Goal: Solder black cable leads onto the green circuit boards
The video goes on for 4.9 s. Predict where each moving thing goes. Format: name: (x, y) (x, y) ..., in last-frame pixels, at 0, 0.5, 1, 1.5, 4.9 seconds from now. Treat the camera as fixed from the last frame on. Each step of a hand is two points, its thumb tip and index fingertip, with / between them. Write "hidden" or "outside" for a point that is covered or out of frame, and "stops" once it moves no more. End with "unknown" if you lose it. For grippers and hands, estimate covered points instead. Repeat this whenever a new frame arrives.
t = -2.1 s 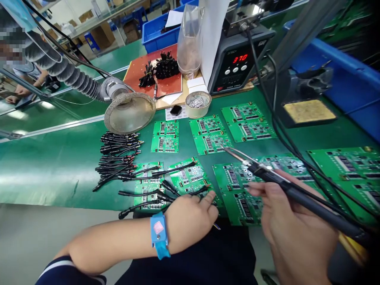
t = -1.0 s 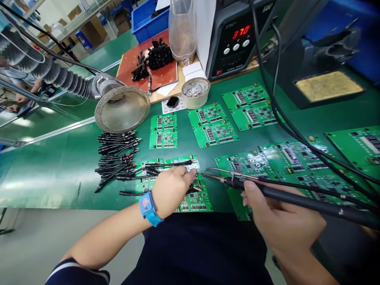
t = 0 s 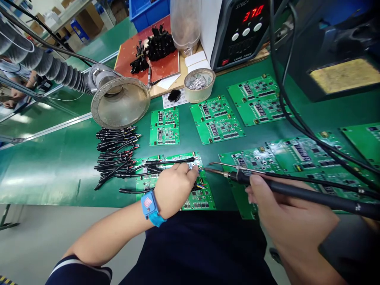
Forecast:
soldering iron: (279, 188) (278, 189) (284, 186) (280, 187) (287, 182)
right hand: (249, 178)/(255, 175) (248, 179)/(254, 175) (258, 176)/(261, 173) (248, 177)/(255, 172) (275, 183)/(257, 158)

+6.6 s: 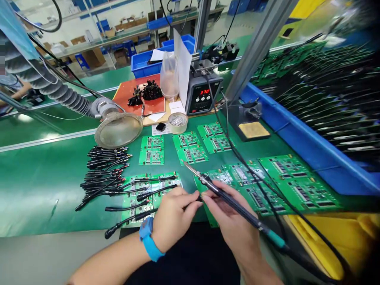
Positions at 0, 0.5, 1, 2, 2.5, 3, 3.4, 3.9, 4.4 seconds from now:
soldering iron: (226, 198) (228, 209) (233, 216) (243, 231) (242, 230) (240, 228) (241, 228) (241, 230) (239, 226)
short black cable lead: (198, 199) (196, 198) (179, 218) (181, 216) (180, 215) (179, 212) (179, 211) (184, 213) (183, 212)
left hand: (201, 203)/(205, 198) (199, 197)/(201, 196) (182, 220)/(183, 214) (181, 220)/(183, 213) (181, 219)/(183, 213) (179, 218)/(181, 213) (177, 217)/(180, 213) (177, 218)/(179, 212) (179, 215)/(178, 216)
right hand: (206, 198)/(213, 183) (206, 200)/(218, 190) unknown

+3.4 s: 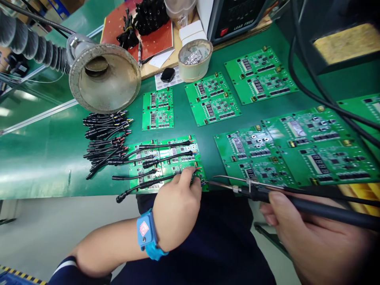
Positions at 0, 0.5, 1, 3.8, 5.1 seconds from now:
soldering iron: (288, 202) (290, 206) (290, 201) (316, 188) hidden
left hand: (193, 187)/(196, 181) (192, 187)/(195, 181) (195, 185)/(194, 185) (190, 186)/(195, 177) (192, 202)/(194, 186)
right hand: (265, 192)/(270, 196) (264, 196)/(267, 201) (264, 189)/(265, 196) (297, 179)/(306, 189) unknown

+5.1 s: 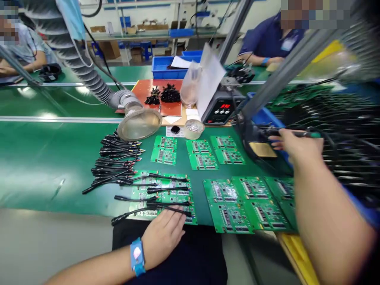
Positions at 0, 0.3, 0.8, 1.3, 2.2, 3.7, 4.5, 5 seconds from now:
green circuit board: (177, 199) (177, 199) (176, 197) (176, 200) (171, 209) (193, 209) (276, 191) (313, 130)
green circuit board: (144, 196) (144, 196) (144, 196) (144, 196) (145, 193) (188, 202) (266, 181) (309, 127)
left hand: (185, 232)/(187, 218) (186, 230)/(185, 215) (183, 224)/(185, 208) (180, 237)/(181, 217) (148, 222)/(153, 211) (192, 198)/(183, 183) (266, 165)/(250, 150) (306, 96)/(309, 96)

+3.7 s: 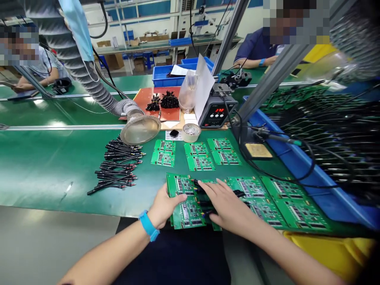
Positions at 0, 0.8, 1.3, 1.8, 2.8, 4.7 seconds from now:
green circuit board: (190, 206) (254, 183) (298, 130) (320, 104) (306, 109) hidden
green circuit board: (185, 199) (256, 174) (300, 123) (320, 99) (307, 103) hidden
left hand: (188, 194)/(180, 182) (239, 159)/(233, 148) (283, 100)/(288, 99) (312, 114)/(309, 113) unknown
right hand: (216, 209)/(198, 181) (338, 206)/(317, 151) unknown

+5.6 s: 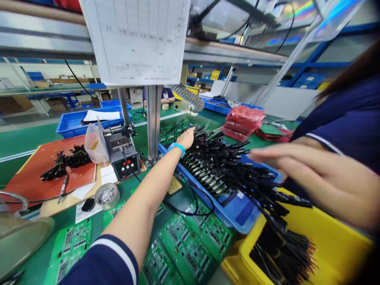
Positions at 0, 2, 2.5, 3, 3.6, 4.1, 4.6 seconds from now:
soldering iron: hidden (170, 174) (154, 216) outside outside outside outside
right hand: (271, 165)/(246, 158) (167, 171)/(169, 170) unknown

